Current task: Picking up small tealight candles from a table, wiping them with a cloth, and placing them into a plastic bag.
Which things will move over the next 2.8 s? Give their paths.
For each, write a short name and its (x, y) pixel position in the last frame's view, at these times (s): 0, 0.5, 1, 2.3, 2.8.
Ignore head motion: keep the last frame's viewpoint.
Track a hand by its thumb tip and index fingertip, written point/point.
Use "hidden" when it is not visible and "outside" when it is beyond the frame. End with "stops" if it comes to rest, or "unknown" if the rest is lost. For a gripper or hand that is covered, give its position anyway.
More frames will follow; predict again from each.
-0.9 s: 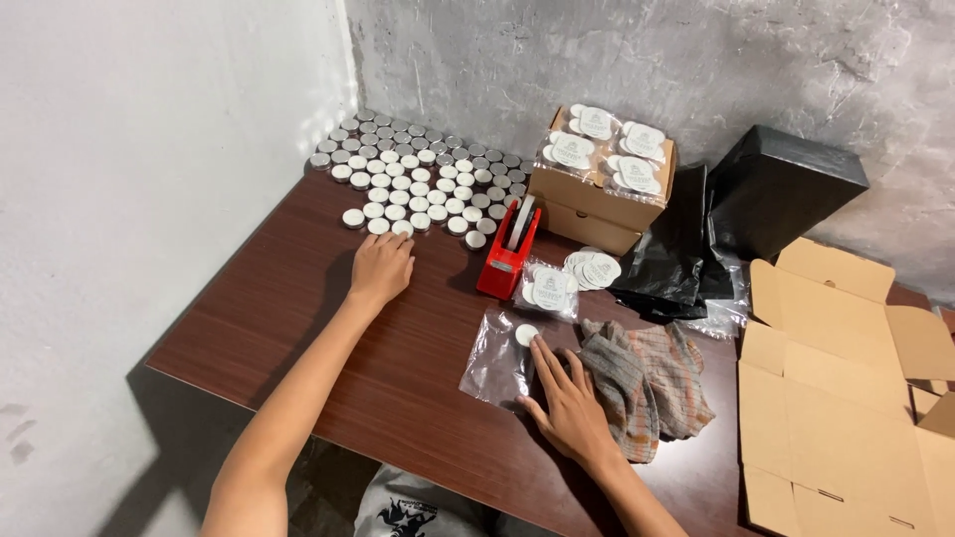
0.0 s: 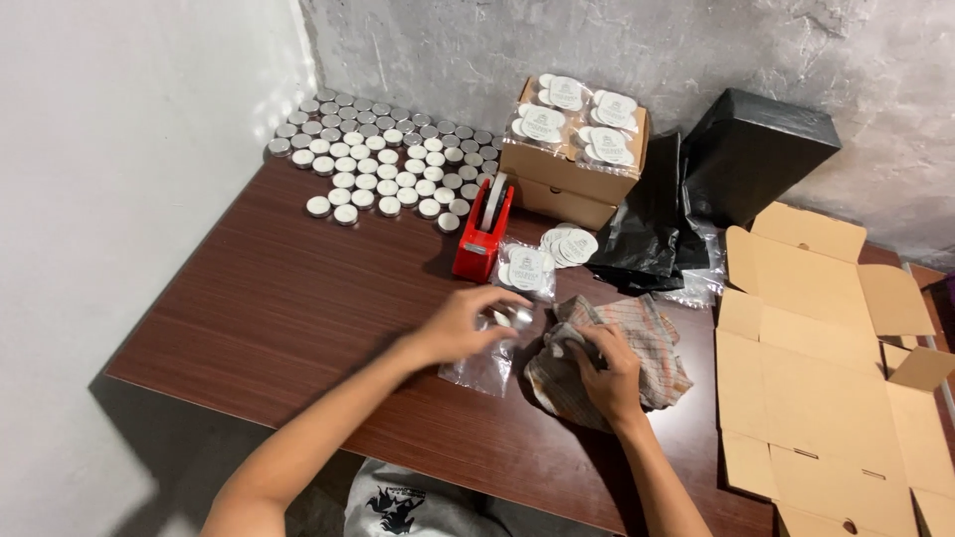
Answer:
white tealight candle: (521, 315) (554, 333) stops
left hand: (522, 333)/(529, 304) (556, 339)/(558, 320) (548, 337)/(552, 318) (552, 340)/(551, 318) (553, 343)/(553, 317)

